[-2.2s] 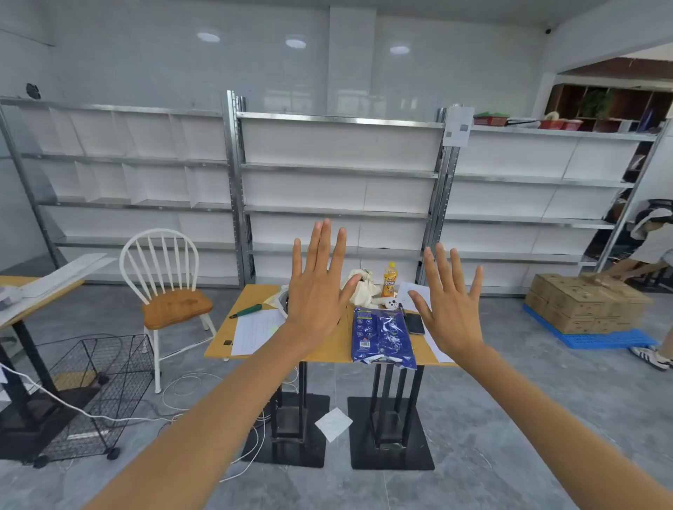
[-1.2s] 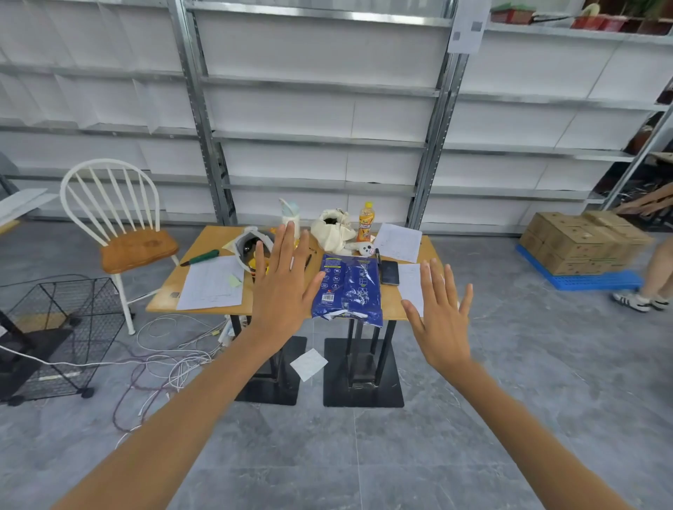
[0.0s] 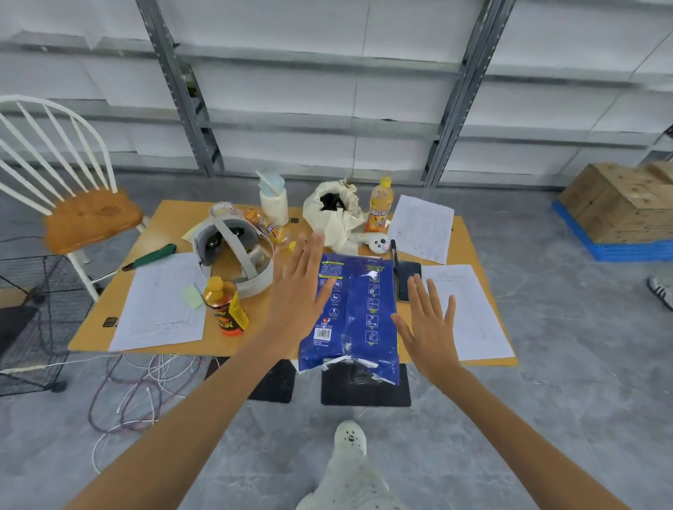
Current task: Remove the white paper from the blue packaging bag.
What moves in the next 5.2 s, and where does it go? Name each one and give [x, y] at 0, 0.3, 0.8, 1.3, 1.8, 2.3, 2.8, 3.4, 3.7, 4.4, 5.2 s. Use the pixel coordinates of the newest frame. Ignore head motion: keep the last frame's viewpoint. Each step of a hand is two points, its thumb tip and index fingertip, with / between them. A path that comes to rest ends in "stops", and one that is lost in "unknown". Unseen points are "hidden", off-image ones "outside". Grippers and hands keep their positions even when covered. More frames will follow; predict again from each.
left hand: [331, 275]/[318, 236] [342, 264]/[332, 232] [339, 312]/[339, 305] [343, 328]/[338, 327] [343, 330]/[340, 328] [342, 336]/[341, 331] [338, 330]/[337, 328] [338, 373]/[339, 369] [314, 409]/[328, 391] [314, 369]/[311, 343] [326, 361]/[324, 335]
right hand: [393, 311]/[410, 277] [396, 286]/[407, 260] [374, 312]/[380, 292] [371, 325]/[375, 310] [370, 327]/[375, 312] [371, 330]/[375, 312] [371, 331]/[375, 312] [372, 333]/[375, 313] [370, 343]/[375, 318] [379, 376]/[382, 356] [403, 348]/[404, 350]

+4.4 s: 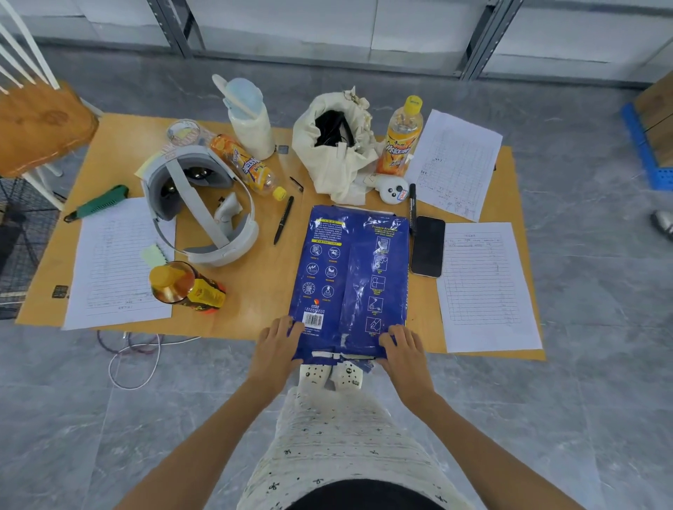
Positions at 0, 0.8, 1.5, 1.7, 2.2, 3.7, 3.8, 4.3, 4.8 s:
blue packaging bag: [351, 283] [351, 284] [349, 280] [349, 280] [347, 281] [338, 278] [338, 277] [334, 274] [330, 273]
stack of white paper: hidden [347, 315] [347, 315] [347, 315] [347, 315] [347, 315] [347, 315] [347, 315] [331, 311]
left hand: [302, 363]/[299, 331] [316, 355]/[315, 322] [309, 335]/[311, 335] [311, 340]/[312, 338] [314, 341]/[315, 338] [301, 340]/[316, 322] [303, 342]/[311, 325] [284, 357]/[297, 340] [278, 356]/[294, 342]
right hand: [378, 375]/[383, 353] [410, 338]/[411, 340] [382, 354]/[373, 339] [372, 344]/[366, 335] [357, 365]/[354, 372] [383, 334]/[374, 337] [396, 333]/[386, 330] [365, 351]/[364, 319] [368, 343]/[367, 321]

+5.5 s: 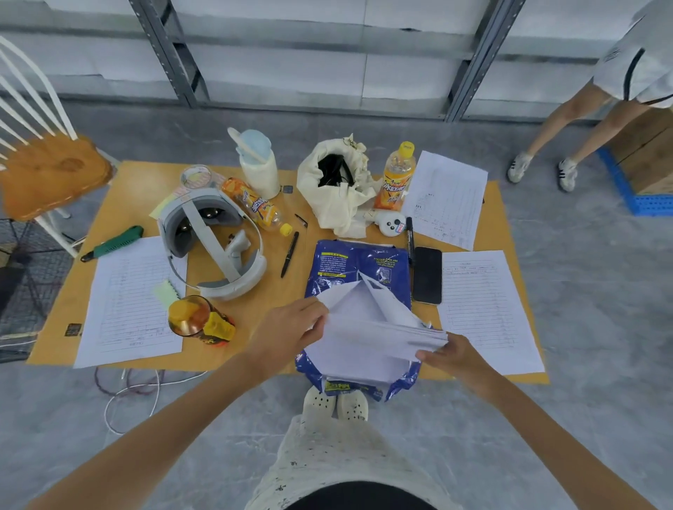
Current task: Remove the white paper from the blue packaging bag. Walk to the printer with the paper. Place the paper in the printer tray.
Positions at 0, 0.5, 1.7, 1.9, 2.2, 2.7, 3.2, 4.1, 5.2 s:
stack of white paper: [370, 332] [380, 204] outside outside [42, 7] hidden hidden hidden hidden
left hand: [319, 319]/[319, 324] [315, 110]/[317, 123] outside outside outside unknown
right hand: [414, 356]/[411, 339] [432, 210]/[417, 200] outside outside [185, 5]/[179, 2] unknown

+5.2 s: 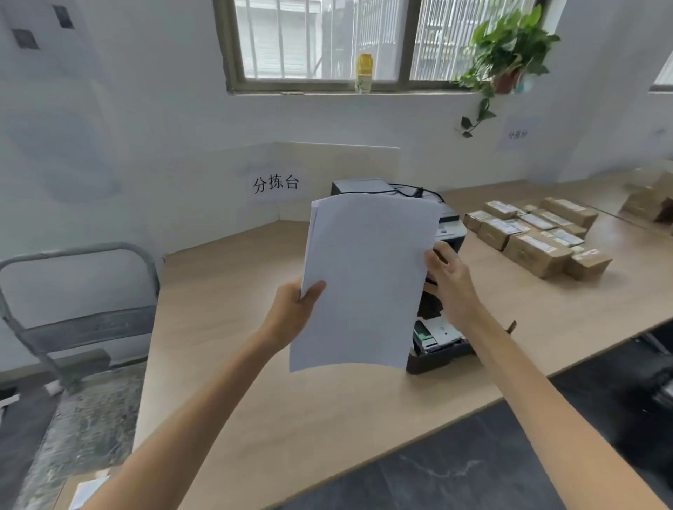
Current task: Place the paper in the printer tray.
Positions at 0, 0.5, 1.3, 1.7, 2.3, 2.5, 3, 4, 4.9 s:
stack of white paper: [364, 282] [362, 254] [345, 277] [346, 278] [320, 260] [315, 253] [323, 270] [322, 333] [299, 270]
left hand: [321, 282]/[321, 303] [344, 258]/[344, 260] [327, 283]/[333, 278] [326, 287]/[324, 288] [294, 264]/[294, 257] [291, 265]/[287, 255] [265, 261]/[272, 264] [286, 352]/[287, 341] [279, 299]/[275, 291]
right hand: [423, 249]/[412, 244] [381, 232]/[380, 237] [358, 277]/[355, 275] [356, 277]/[353, 270] [368, 251]/[359, 260] [362, 238]/[346, 249] [356, 247]/[351, 253] [352, 321]/[348, 316] [332, 266]/[328, 264]

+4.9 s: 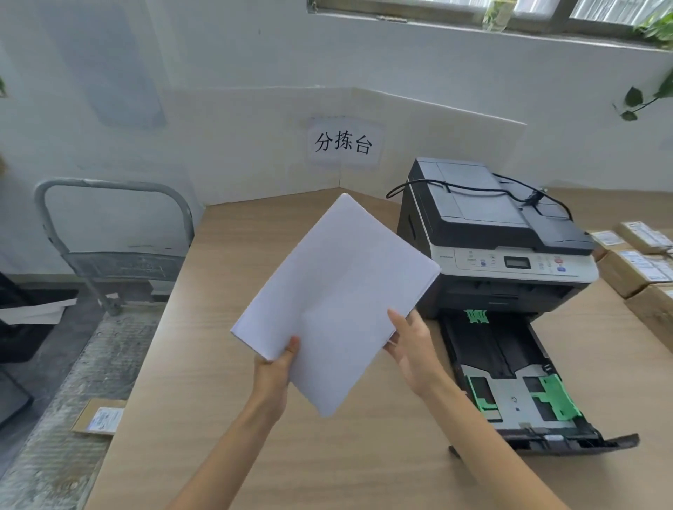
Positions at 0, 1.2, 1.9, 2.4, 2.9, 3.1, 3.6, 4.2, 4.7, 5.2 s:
stack of white paper: [336, 301] [387, 325] [398, 324] [509, 397] [567, 402] [556, 397] [536, 380] [512, 368] stops
left hand: [299, 335]/[297, 320] [355, 344]/[347, 362] [372, 329]/[376, 331] [483, 390]/[491, 396] [544, 388]/[524, 391] [508, 383]/[512, 389] [502, 375]/[498, 366] [480, 374]/[467, 363] [481, 372]/[468, 361] [490, 378]/[467, 361]
right hand: [386, 310]/[381, 300] [401, 328]/[404, 311] [435, 313]/[424, 318] [553, 380]/[536, 381] [629, 403]/[607, 399] [617, 401]/[591, 392] [583, 385]/[561, 373] [554, 367]/[540, 357] [547, 368]/[532, 360] [548, 367]/[536, 359]

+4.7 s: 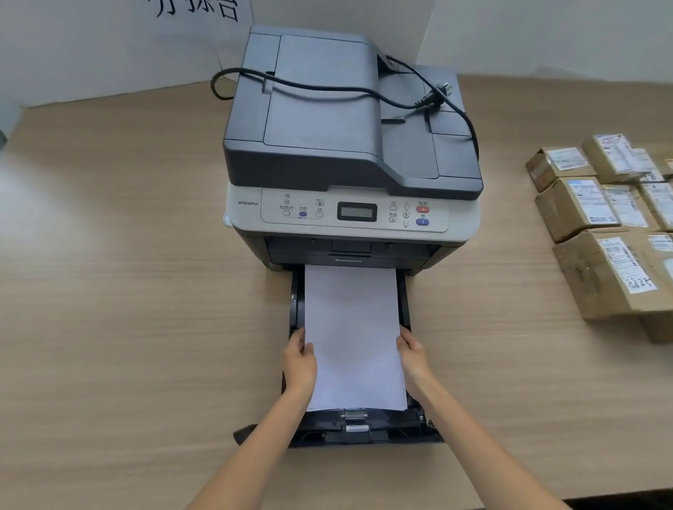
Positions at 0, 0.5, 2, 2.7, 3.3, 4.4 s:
stack of white paper: [353, 336] [354, 336] [350, 335] [350, 335] [346, 275] hidden
black printer paper tray: [351, 356] [351, 356] [351, 356] [351, 357] [346, 286] [346, 273]
left hand: [310, 345]/[306, 328] [314, 354]/[300, 330] [283, 405]/[293, 369] [251, 415]/[253, 435] [259, 306]/[265, 300] [272, 272]/[264, 266]
right hand: [397, 340]/[389, 326] [396, 340]/[393, 326] [413, 402]/[407, 373] [447, 428]/[444, 429] [426, 302]/[432, 290] [419, 277]/[428, 268]

